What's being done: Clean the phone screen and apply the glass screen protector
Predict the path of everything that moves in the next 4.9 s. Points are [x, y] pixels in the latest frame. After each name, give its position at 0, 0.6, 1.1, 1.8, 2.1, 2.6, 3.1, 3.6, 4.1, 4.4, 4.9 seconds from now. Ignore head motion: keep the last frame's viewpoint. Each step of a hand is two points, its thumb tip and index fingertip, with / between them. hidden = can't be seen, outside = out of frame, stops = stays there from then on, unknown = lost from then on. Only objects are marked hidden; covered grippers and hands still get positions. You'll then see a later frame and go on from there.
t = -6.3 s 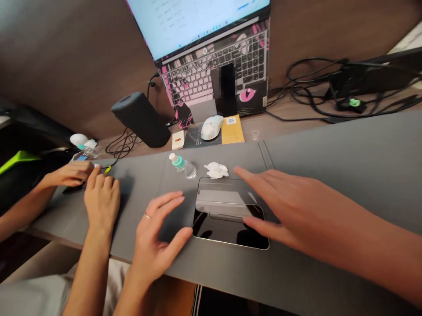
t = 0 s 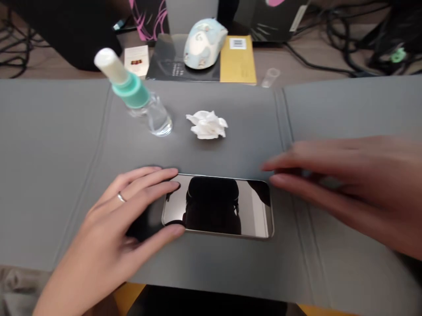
right hand: [276, 171]/[269, 177] [271, 192]/[277, 197] [267, 194]/[270, 193] [277, 204]/[298, 222] [259, 215]/[266, 227] [198, 216]/[194, 208] [182, 229]/[181, 202] [200, 218]/[196, 204] [229, 221]/[233, 227] [268, 229]/[309, 235] [323, 122]/[292, 146]

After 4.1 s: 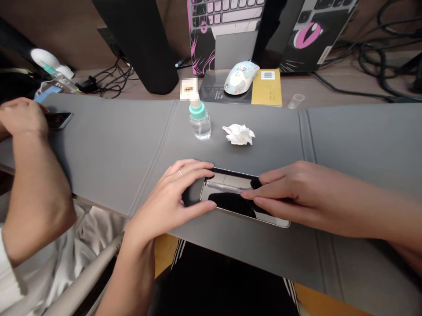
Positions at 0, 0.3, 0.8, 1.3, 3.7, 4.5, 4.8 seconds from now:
left hand: [213, 199]/[213, 177] [213, 201]/[214, 177] [214, 200]/[213, 177] [242, 149]/[235, 135] [210, 179]/[202, 164] [196, 169]/[188, 170] [208, 181]/[198, 171]
right hand: [253, 199]/[254, 212] [282, 208]/[319, 226] [328, 139]/[307, 155] [302, 142]/[302, 159] [262, 175]/[258, 177] [260, 172]/[261, 177] [267, 195]/[257, 177]

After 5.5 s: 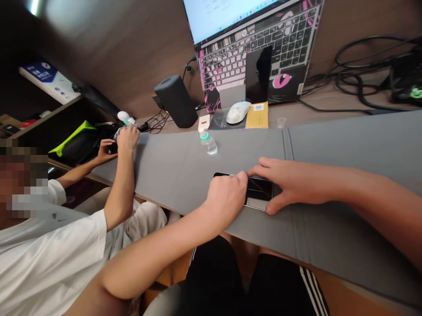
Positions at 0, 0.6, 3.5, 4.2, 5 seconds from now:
crumpled white tissue: hidden hidden hidden [262, 208] [262, 220]
right hand: [264, 211]/[256, 186] [269, 212]/[264, 185] [284, 190]/[279, 187] [275, 185]/[272, 184] [275, 180]/[272, 183]

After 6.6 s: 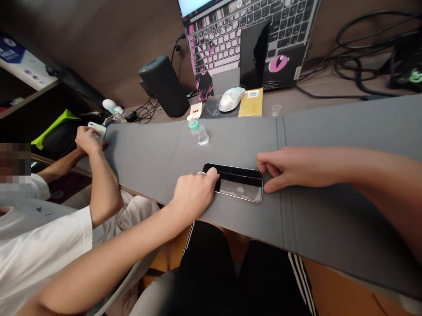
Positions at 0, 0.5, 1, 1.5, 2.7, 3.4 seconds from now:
left hand: [213, 184]/[205, 173] [204, 189]/[197, 179] [236, 202]/[231, 190] [231, 193]/[232, 197] [200, 167]/[194, 173] [202, 167]/[206, 172]
right hand: [265, 187]/[269, 175] [262, 192]/[268, 176] [261, 192]/[267, 175] [260, 181]/[271, 178] [259, 183]/[274, 180] [257, 185]/[268, 177]

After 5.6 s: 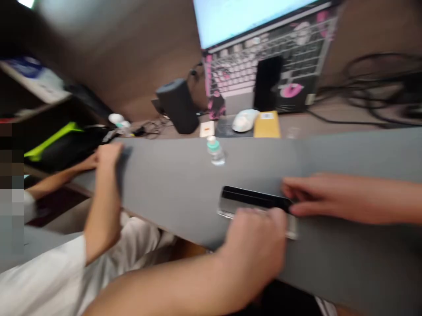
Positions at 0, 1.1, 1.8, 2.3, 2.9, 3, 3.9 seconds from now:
crumpled white tissue: [291, 232] [305, 249] [281, 240] [295, 238] [295, 240] [295, 227] [281, 233]
left hand: [271, 224]/[267, 230] [284, 249]/[284, 251] [267, 221]/[258, 224] [280, 220]/[269, 221] [279, 230]/[270, 227] [287, 230]/[275, 216] [265, 223]/[256, 222]
right hand: [291, 207]/[302, 207] [293, 211]/[297, 206] [292, 199]/[290, 199] [290, 199]/[288, 198] [279, 203]/[273, 197] [279, 203]/[272, 197] [277, 200]/[274, 198]

